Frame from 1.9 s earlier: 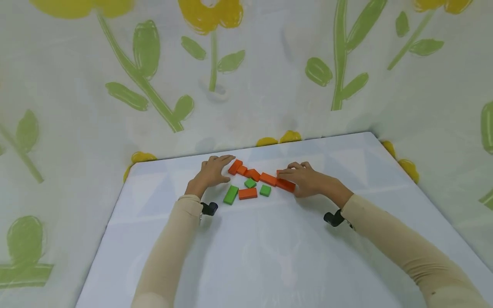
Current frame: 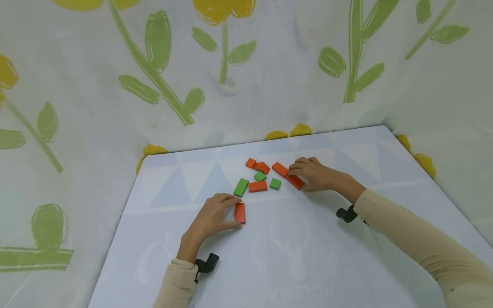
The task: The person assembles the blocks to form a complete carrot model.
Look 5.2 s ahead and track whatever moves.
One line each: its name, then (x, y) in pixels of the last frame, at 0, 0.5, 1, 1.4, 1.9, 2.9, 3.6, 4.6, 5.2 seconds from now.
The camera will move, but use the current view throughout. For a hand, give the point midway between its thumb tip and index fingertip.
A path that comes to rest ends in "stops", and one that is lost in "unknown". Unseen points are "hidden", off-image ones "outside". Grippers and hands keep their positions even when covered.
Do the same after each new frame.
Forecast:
orange rectangular block: (295, 181) (294, 181) (273, 198) (258, 205) (251, 209) stops
orange rectangular block: (258, 187) (258, 187) (258, 187) (258, 187) (258, 187) (256, 185) (257, 185) (261, 191) (260, 208)
right hand: (293, 183) (291, 184) (272, 200) (255, 207) (249, 213) (257, 185) (256, 186) (258, 194) (257, 210)

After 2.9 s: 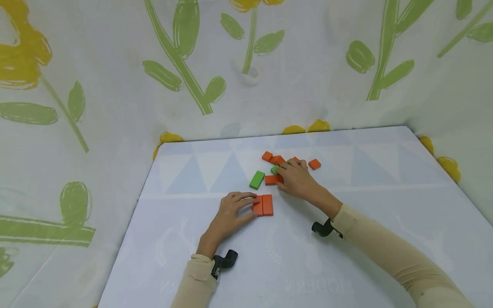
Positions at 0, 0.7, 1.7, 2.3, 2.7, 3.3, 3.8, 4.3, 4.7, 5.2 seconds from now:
orange rectangular block: (273, 180) (274, 179) (280, 186) (279, 202) stops
small orange square block: (314, 164) (314, 164) (314, 164) (314, 164) (314, 164) (315, 164) (315, 163) (317, 162) (317, 164) (308, 173)
right hand: (275, 179) (274, 180) (277, 188) (276, 204) (274, 207) (293, 173) (315, 162) (318, 163) (318, 166) (309, 176)

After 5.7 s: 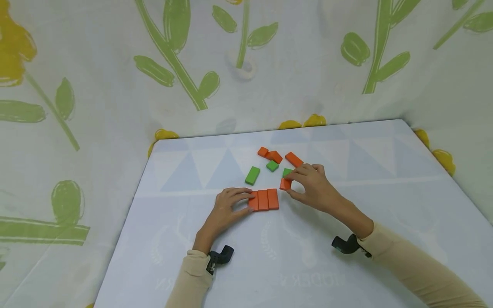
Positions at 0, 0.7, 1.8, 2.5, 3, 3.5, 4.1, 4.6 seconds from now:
small orange square block: (286, 184) (263, 206) (258, 215) stops
small orange square block: (263, 151) (263, 151) (263, 151) (263, 151) (262, 152) (261, 152) (266, 156) (269, 182)
right hand: (285, 187) (264, 210) (261, 216) (268, 160) (263, 152) (262, 153) (266, 159) (270, 185)

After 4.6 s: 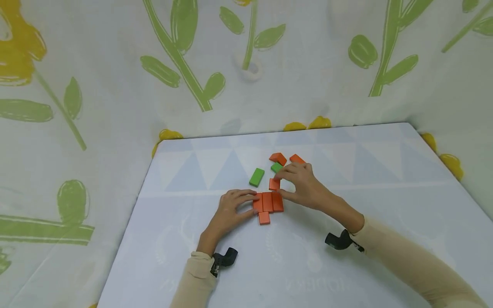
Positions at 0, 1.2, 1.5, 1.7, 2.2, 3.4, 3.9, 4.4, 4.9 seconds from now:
small orange square block: (274, 184) (274, 217) stops
orange rectangular block: (297, 160) (297, 160) (297, 160) (297, 160) (297, 160) (303, 163) (293, 187) (278, 213) (269, 227)
right hand: (275, 188) (274, 220) (275, 219) (275, 219) (285, 191) (306, 167) (296, 191) (282, 216) (272, 229)

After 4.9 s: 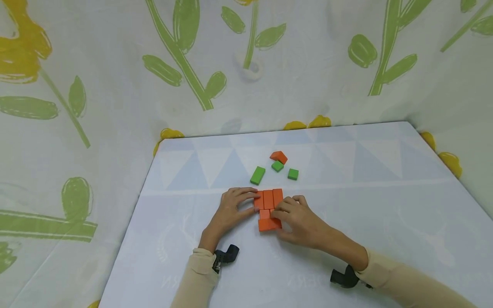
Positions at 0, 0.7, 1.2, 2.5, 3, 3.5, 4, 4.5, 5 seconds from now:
orange triangular block: (279, 157) (279, 157) (279, 157) (281, 154) (285, 164) (279, 196) (274, 226) (271, 235) (273, 235)
right hand: (273, 227) (274, 228) (284, 193) (280, 155) (283, 165) (279, 200) (275, 231) (272, 239) (282, 207)

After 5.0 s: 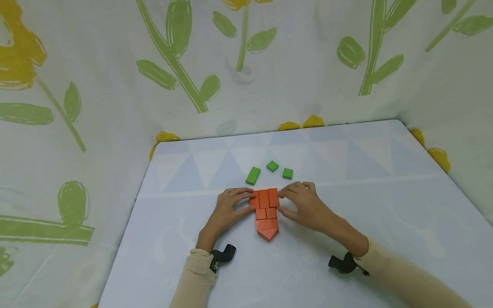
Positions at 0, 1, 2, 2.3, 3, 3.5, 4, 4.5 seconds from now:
green rectangular block: (253, 175) (253, 176) (262, 184) stops
small green square block: (273, 166) (273, 166) (273, 166) (273, 166) (271, 164) (252, 176) (249, 179) (249, 179)
right hand: (276, 205) (257, 170) (268, 185) (269, 185) (271, 166) (253, 177) (254, 175) (284, 172)

